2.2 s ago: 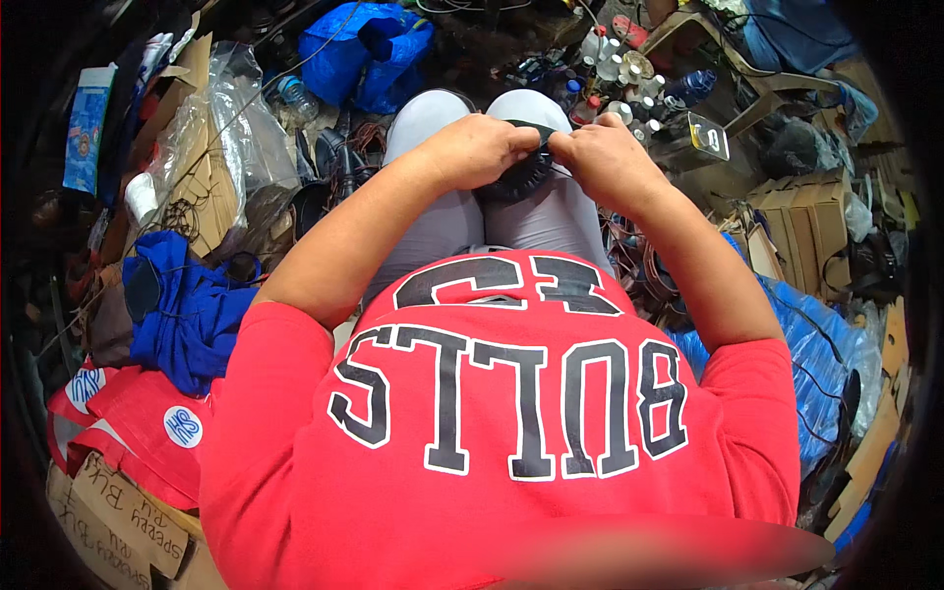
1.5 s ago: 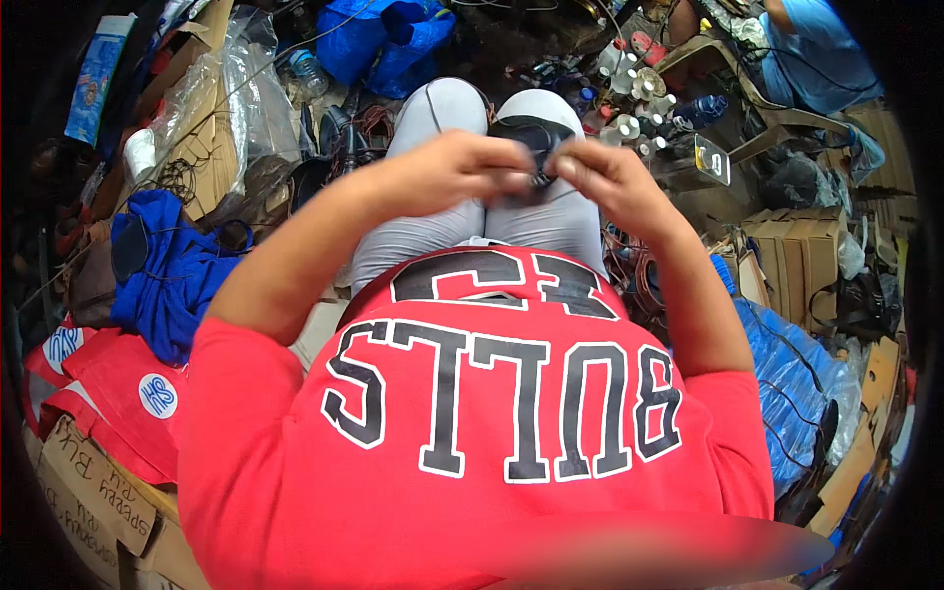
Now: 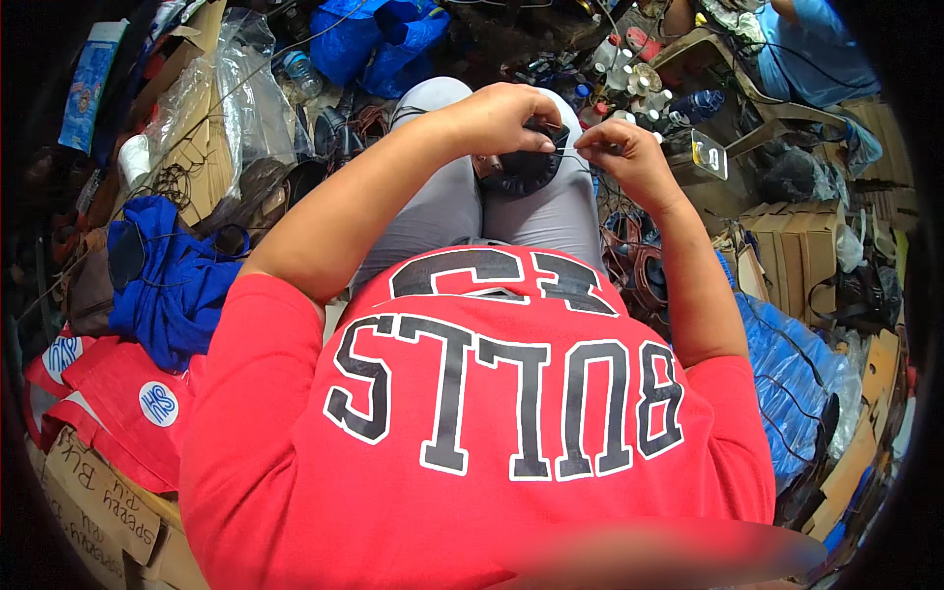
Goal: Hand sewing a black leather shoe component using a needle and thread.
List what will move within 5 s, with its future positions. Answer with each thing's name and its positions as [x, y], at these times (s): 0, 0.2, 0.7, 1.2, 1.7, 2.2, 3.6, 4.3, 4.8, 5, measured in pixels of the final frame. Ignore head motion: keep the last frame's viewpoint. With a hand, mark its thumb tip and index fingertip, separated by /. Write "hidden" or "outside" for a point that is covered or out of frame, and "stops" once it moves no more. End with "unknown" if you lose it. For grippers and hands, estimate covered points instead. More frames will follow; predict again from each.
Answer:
left hand: [543, 153]/[547, 139] [547, 155]/[546, 144] [538, 159]/[557, 153] [539, 145]/[560, 133] [465, 108]/[454, 118] [443, 53]/[453, 82] [545, 148]/[558, 144] [559, 149]/[569, 146] [542, 138]/[559, 138] [506, 127]/[533, 124]
right hand: [587, 155]/[583, 146] [584, 159]/[577, 151] [574, 176]/[568, 165] [573, 157]/[564, 156] [609, 129]/[599, 131] [644, 162]/[631, 164] [590, 173]/[581, 158] [585, 167]/[573, 155] [571, 166]/[569, 156] [582, 179]/[572, 162]

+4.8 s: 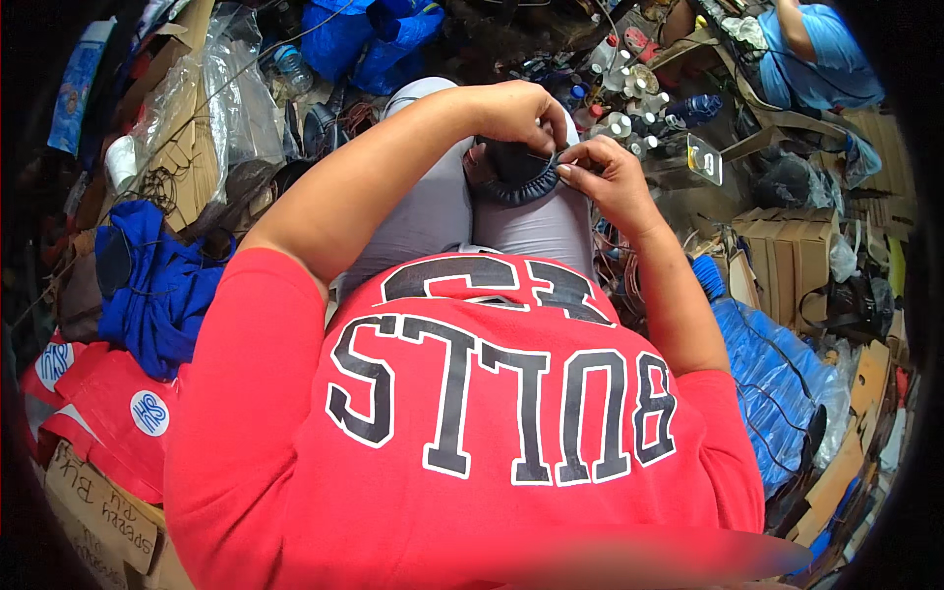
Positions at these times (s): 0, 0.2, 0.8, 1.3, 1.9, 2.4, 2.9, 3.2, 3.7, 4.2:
sewing needle with black thread: [549, 159] [546, 158] [551, 164] [553, 166] [553, 165] [555, 163] [564, 162] [571, 188] hidden hidden
left hand: [536, 143]/[553, 143] [499, 132]/[526, 129] [512, 158]/[529, 153] [513, 159]/[532, 156] [505, 164]/[528, 156] [523, 162]/[534, 154] [515, 156]/[512, 148] [528, 158]/[532, 153] [529, 160]/[526, 155] [436, 82]/[439, 87]
right hand: [564, 173]/[562, 163] [575, 187]/[565, 169] [574, 191]/[559, 169] [592, 185]/[562, 169] [569, 189]/[555, 169] [567, 182]/[556, 164] [569, 168]/[573, 170] [588, 190]/[590, 192] [583, 166]/[581, 163] [635, 122]/[622, 124]

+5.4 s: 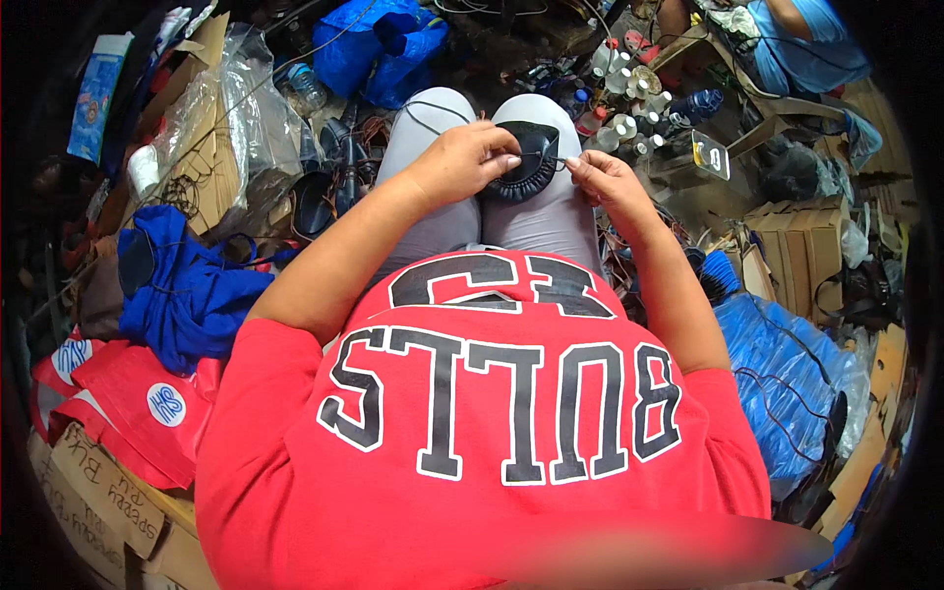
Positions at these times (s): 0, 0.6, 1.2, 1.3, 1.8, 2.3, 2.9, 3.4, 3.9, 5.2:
sewing needle with black thread: [563, 161] [558, 161] [553, 161] [555, 163] [546, 152] [576, 181] hidden hidden hidden hidden
sewing needle with black thread: [527, 155] hidden hidden hidden hidden [459, 179] hidden hidden hidden [474, 123]
left hand: [511, 166]/[514, 154] [503, 123]/[512, 102] [542, 159]/[541, 152] [540, 157]/[544, 153] [526, 166]/[552, 158] [460, 190]/[445, 178] [442, 77]/[449, 112] [504, 205]/[513, 180] [518, 217]/[513, 188] [489, 129]/[492, 119]
right hand: [572, 159]/[574, 178] [609, 156]/[598, 137] [565, 170]/[563, 163] [567, 170]/[565, 162] [581, 162]/[561, 160] [570, 169]/[570, 169] [638, 138]/[631, 160] [540, 161]/[560, 143] [559, 160]/[576, 179] [561, 170]/[579, 178]

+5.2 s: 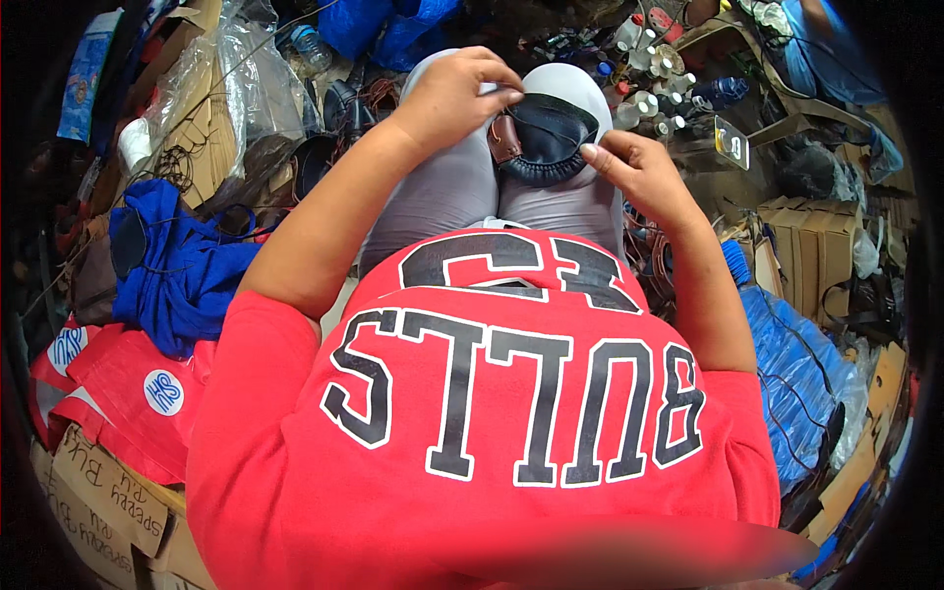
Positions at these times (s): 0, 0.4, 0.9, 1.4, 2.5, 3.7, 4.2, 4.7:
sewing needle with black thread: [499, 90] hidden hidden hidden hidden [563, 144] [560, 142] [558, 138]
left hand: [515, 98]/[518, 87] [585, 145]/[581, 126] [580, 137]/[585, 131] [569, 135]/[584, 134] [567, 142]/[584, 137] [536, 142]/[555, 137] [548, 150]/[557, 137] [546, 139]/[542, 134]
right hand: [590, 148]/[607, 157] [606, 186]/[628, 205] [635, 183]/[630, 176] [619, 171]/[607, 155] [597, 160]/[591, 149] [620, 171]/[588, 150] [596, 163]/[585, 146] [602, 148]/[610, 149]

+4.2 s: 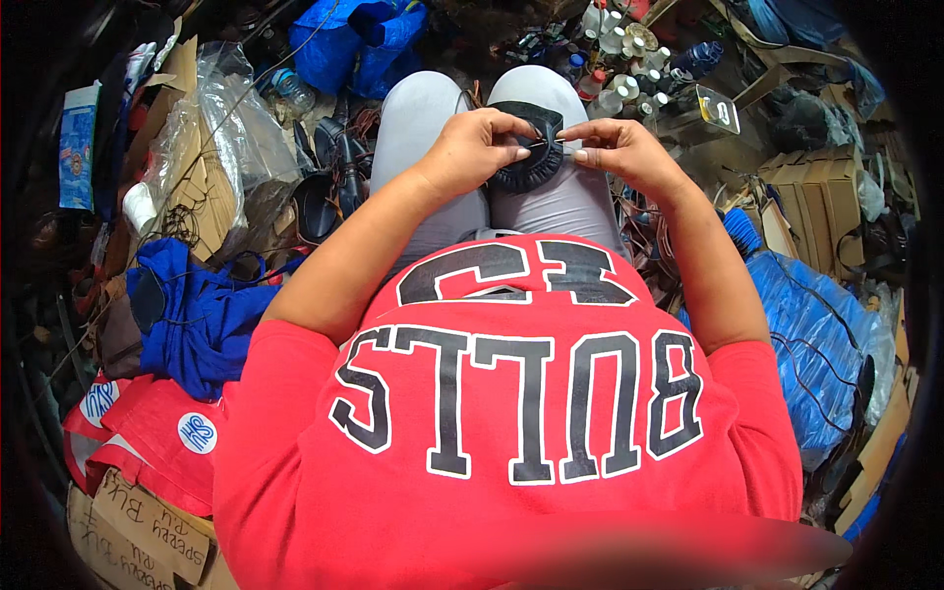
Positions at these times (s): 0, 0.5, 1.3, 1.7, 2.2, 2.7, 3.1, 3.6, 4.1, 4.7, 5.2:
sewing needle with black thread: [558, 140] [568, 136] [579, 131] hidden hidden hidden hidden hidden [562, 137] [554, 150] [549, 140]
left hand: [527, 154]/[533, 139] [523, 143]/[518, 139] [532, 142]/[534, 136] [454, 157]/[458, 150] [548, 168]/[554, 191] [75, 223]/[65, 225] [465, 166]/[474, 130] [414, 111]/[413, 86] [540, 139]/[538, 127] [540, 151]/[555, 143] [526, 143]/[543, 130]
right hand: [576, 157]/[562, 142] [579, 141]/[587, 141] [597, 127]/[599, 119] [604, 146]/[603, 147] [562, 91]/[536, 118] [806, 228]/[809, 223] [597, 161]/[588, 138] [642, 139]/[627, 122] [579, 140]/[574, 131] [576, 163]/[570, 153] [574, 151]/[566, 148]

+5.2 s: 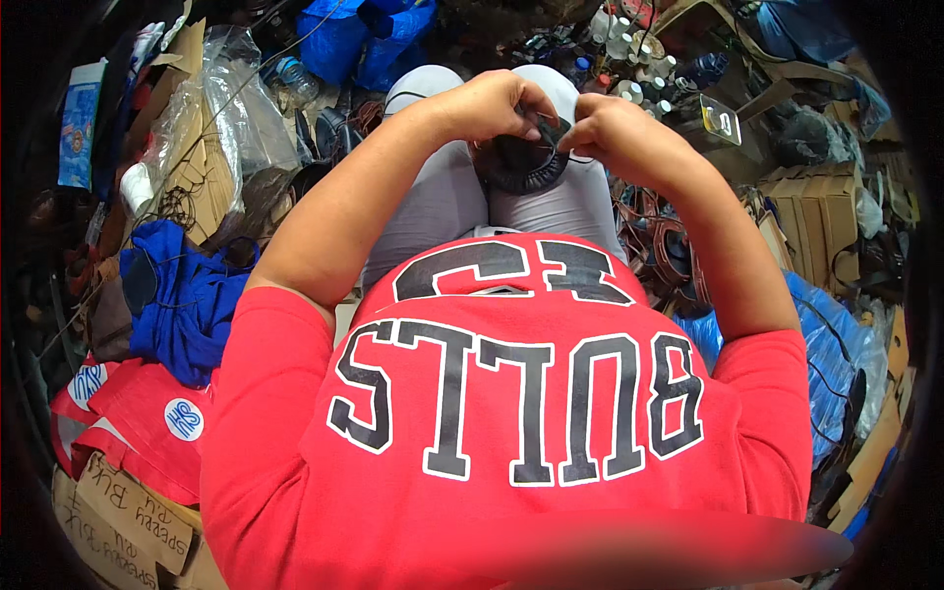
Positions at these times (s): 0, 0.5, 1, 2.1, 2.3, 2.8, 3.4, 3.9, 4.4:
sewing needle with black thread: [552, 139] hidden hidden hidden hidden hidden [593, 152] [566, 155] [573, 149]
left hand: [529, 141]/[547, 128] [520, 147]/[516, 132] [465, 50]/[492, 68] [498, 184]/[501, 154] [519, 192]/[522, 159] [561, 133]/[559, 119] [557, 140]/[565, 135] [545, 141]/[563, 137] [557, 144]/[570, 139]
right hand: [577, 150]/[568, 147] [585, 148]/[575, 142] [641, 86]/[631, 106] [562, 152]/[587, 160] [577, 142]/[591, 159] [568, 155]/[588, 167] [615, 171]/[607, 160] [592, 170]/[584, 160] [595, 162]/[580, 150]

